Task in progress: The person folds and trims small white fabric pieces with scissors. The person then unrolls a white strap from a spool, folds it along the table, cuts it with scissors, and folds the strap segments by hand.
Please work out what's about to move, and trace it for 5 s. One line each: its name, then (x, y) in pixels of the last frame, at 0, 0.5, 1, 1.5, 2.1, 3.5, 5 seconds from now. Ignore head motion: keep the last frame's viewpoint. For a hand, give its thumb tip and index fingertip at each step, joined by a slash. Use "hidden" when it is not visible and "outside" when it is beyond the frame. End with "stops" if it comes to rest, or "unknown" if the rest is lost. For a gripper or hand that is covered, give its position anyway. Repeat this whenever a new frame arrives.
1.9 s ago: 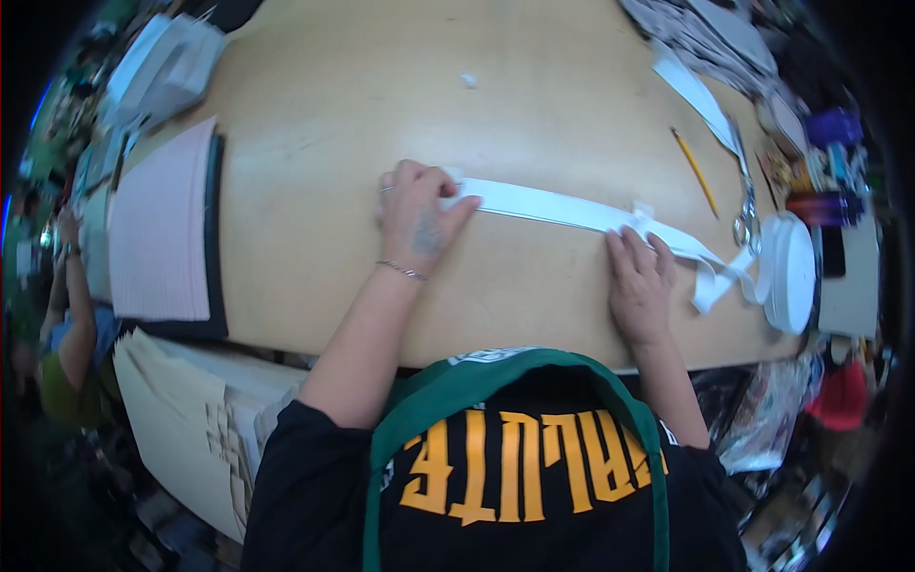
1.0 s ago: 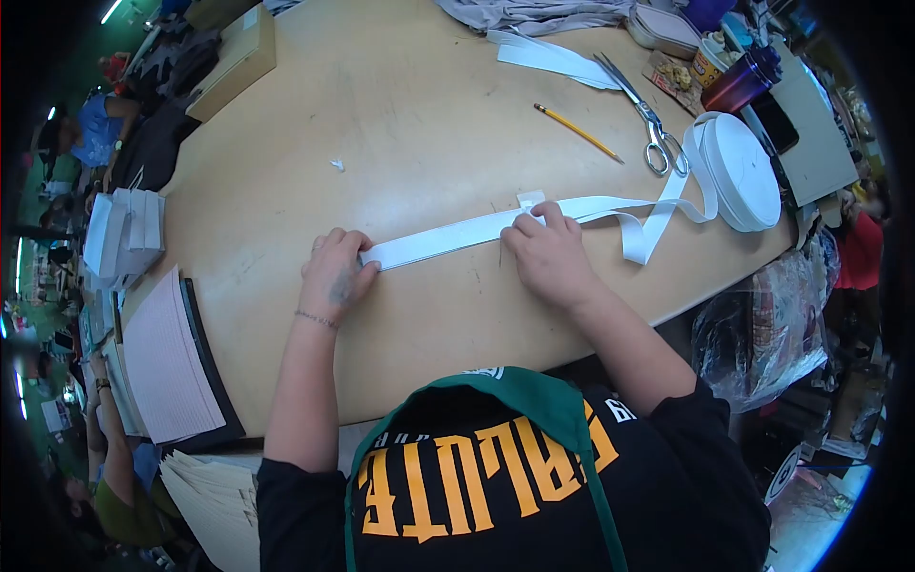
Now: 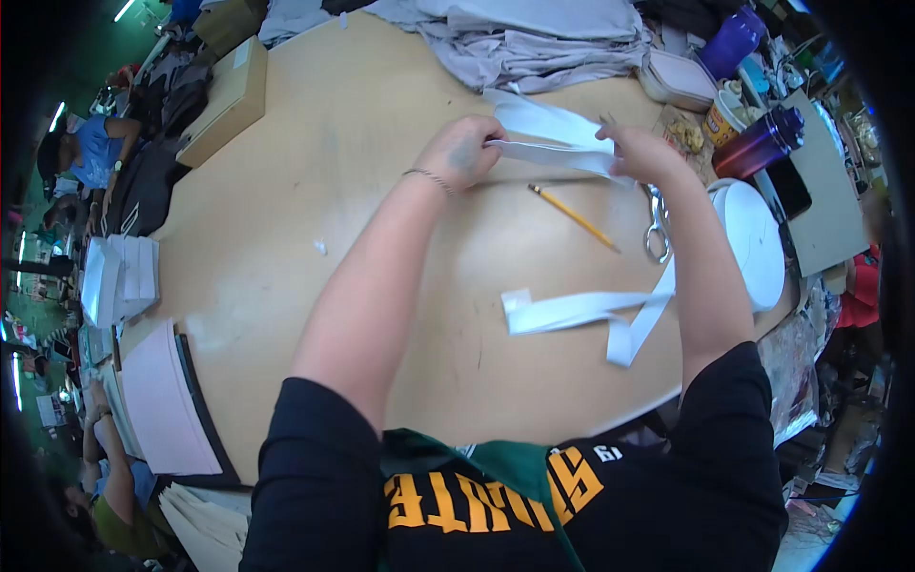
stack of white strap pieces: (546, 120) (505, 132) (424, 153) (394, 125) (329, 179) stops
long white strap: (579, 307) (579, 307) (579, 307) (579, 307) (579, 307) (566, 324) (581, 305)
left hand: (491, 153)/(495, 148) (484, 130)/(487, 104) (368, 170)/(372, 149) (335, 157)/(336, 145) (404, 254)/(406, 233) (418, 376)/(400, 345) (434, 413)/(434, 413)
right hand: (609, 175)/(596, 135) (523, 150)/(516, 131) (488, 151)/(480, 138) (444, 134)/(436, 125) (609, 289)/(607, 262) (462, 405)/(450, 394) (711, 249)/(733, 202)

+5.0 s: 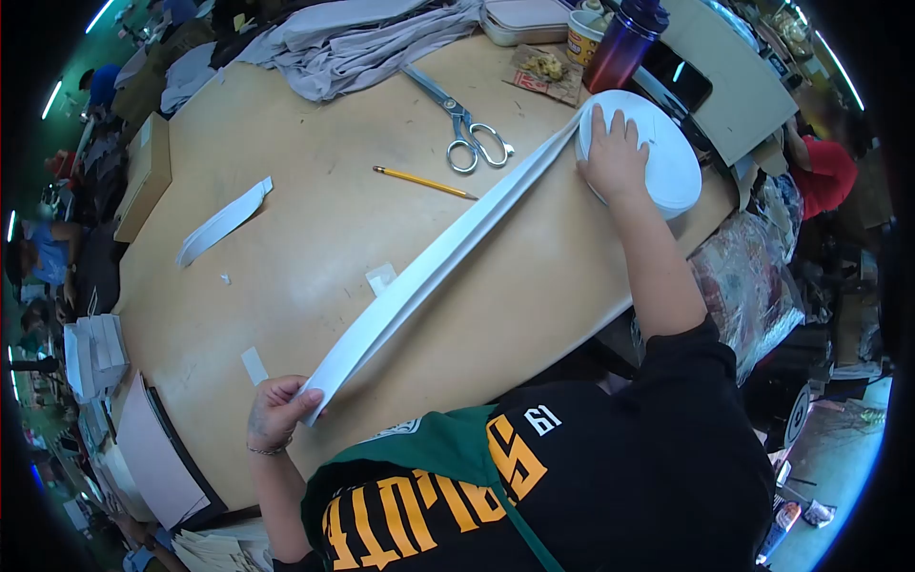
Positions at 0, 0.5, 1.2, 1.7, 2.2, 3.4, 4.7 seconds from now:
long white strap: (436, 260) (417, 294) (377, 336) (347, 350) (343, 353) (383, 323) (333, 368)
white strap spool: (643, 153) (645, 172) (610, 200) stops
left hand: (317, 392)/(323, 394) (277, 438)/(281, 437) (269, 439)/(266, 437) (233, 405)/(237, 403) (232, 403)/(237, 404) (234, 388)/(241, 381) (225, 401)/(237, 394)
right hand: (591, 165)/(598, 108) (653, 234)/(637, 190) (278, 427)/(282, 410) (274, 398)/(283, 389) (276, 397)/(283, 389) (302, 372)/(292, 343) (235, 395)/(234, 389)

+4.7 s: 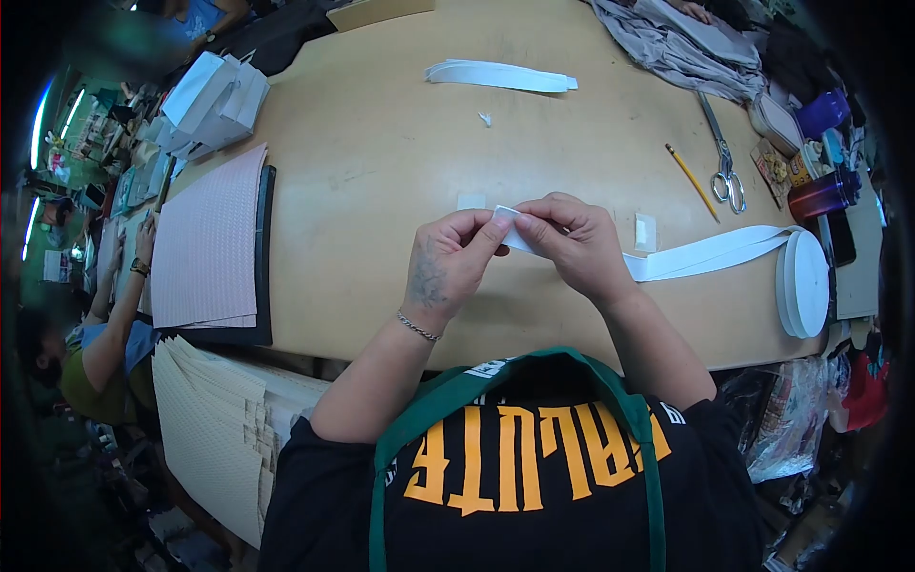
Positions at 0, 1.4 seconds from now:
right hand: (522, 221)/(513, 215) (545, 237)/(547, 206)

